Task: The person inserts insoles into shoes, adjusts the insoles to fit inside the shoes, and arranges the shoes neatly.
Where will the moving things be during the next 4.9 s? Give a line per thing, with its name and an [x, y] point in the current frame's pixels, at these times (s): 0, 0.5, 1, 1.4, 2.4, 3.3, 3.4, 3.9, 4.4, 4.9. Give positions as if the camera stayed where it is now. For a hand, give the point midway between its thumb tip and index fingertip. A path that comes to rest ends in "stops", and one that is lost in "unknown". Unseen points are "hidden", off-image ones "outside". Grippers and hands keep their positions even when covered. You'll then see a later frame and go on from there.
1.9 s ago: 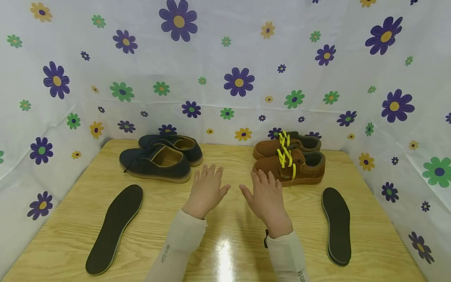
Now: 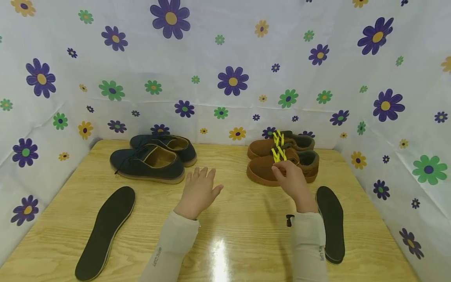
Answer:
brown shoe with yellow laces: [280, 164] [280, 164] [280, 164] [280, 164] [283, 167] [282, 167] [282, 167] [283, 169] [284, 174] [282, 177]
right hand: [264, 165] [277, 160] [286, 158] [293, 154] [297, 150] [298, 152] [298, 152] [301, 157] [302, 163] [299, 169]

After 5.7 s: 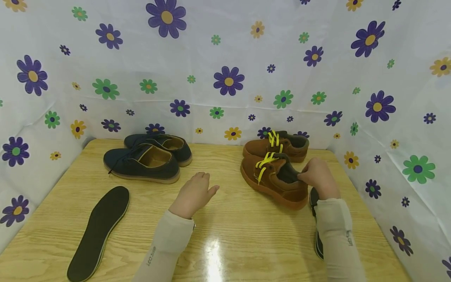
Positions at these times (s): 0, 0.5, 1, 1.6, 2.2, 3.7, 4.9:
brown shoe with yellow laces: [275, 180] [269, 185] [262, 190] [259, 193] [259, 194] [250, 193] [249, 196]
right hand: [289, 176] [283, 182] [274, 192] [268, 197] [266, 192] [257, 191] [281, 183]

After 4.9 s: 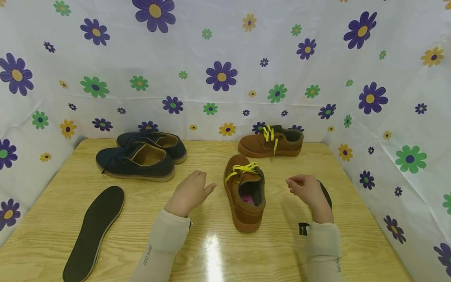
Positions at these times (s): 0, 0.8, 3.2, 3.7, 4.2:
black insole: [94, 231] [94, 231] [107, 224] [106, 224] [121, 210]
left hand: [204, 179] [204, 179] [113, 201] [113, 197] [129, 180]
right hand: [276, 178] [303, 190] unknown

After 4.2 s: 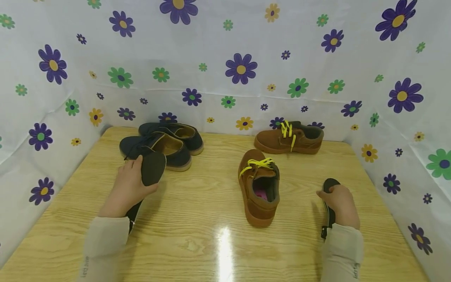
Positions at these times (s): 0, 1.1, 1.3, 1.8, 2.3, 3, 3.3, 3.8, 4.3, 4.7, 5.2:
black insole: [142, 195] [211, 168] [219, 167] [225, 166] [230, 164] [233, 156] [236, 163] [239, 169] [251, 166] [259, 169] [271, 174]
left hand: [149, 168] [211, 153] [217, 155] [223, 154] [221, 151] [212, 144] [212, 146] [210, 149] [219, 149] [225, 152] [230, 146]

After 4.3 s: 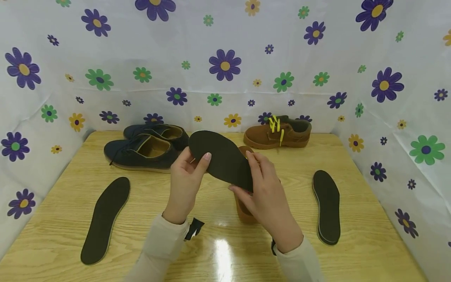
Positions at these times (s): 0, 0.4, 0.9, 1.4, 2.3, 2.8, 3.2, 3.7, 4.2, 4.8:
black insole: [233, 167] [241, 169] [254, 173] [265, 178] [268, 172] [283, 165] [281, 189] [279, 201] [279, 210] [270, 201]
left hand: [204, 149] [210, 152] [215, 145] [241, 169] [246, 158] [242, 169] [240, 170] [242, 167] stops
right hand: [231, 169] [234, 171] [244, 172] [250, 174] [257, 168] [273, 162] [269, 175] [268, 189] [265, 197] [258, 188]

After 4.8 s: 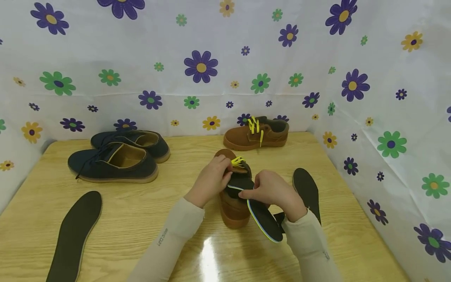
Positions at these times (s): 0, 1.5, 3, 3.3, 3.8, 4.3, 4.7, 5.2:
black insole: [254, 204] [241, 200] [237, 185] [235, 182] [236, 184] [238, 185] [236, 183] [234, 184]
right hand: [241, 192] [229, 183] [234, 190] [230, 185] [229, 190] [235, 194] [231, 189] [227, 188]

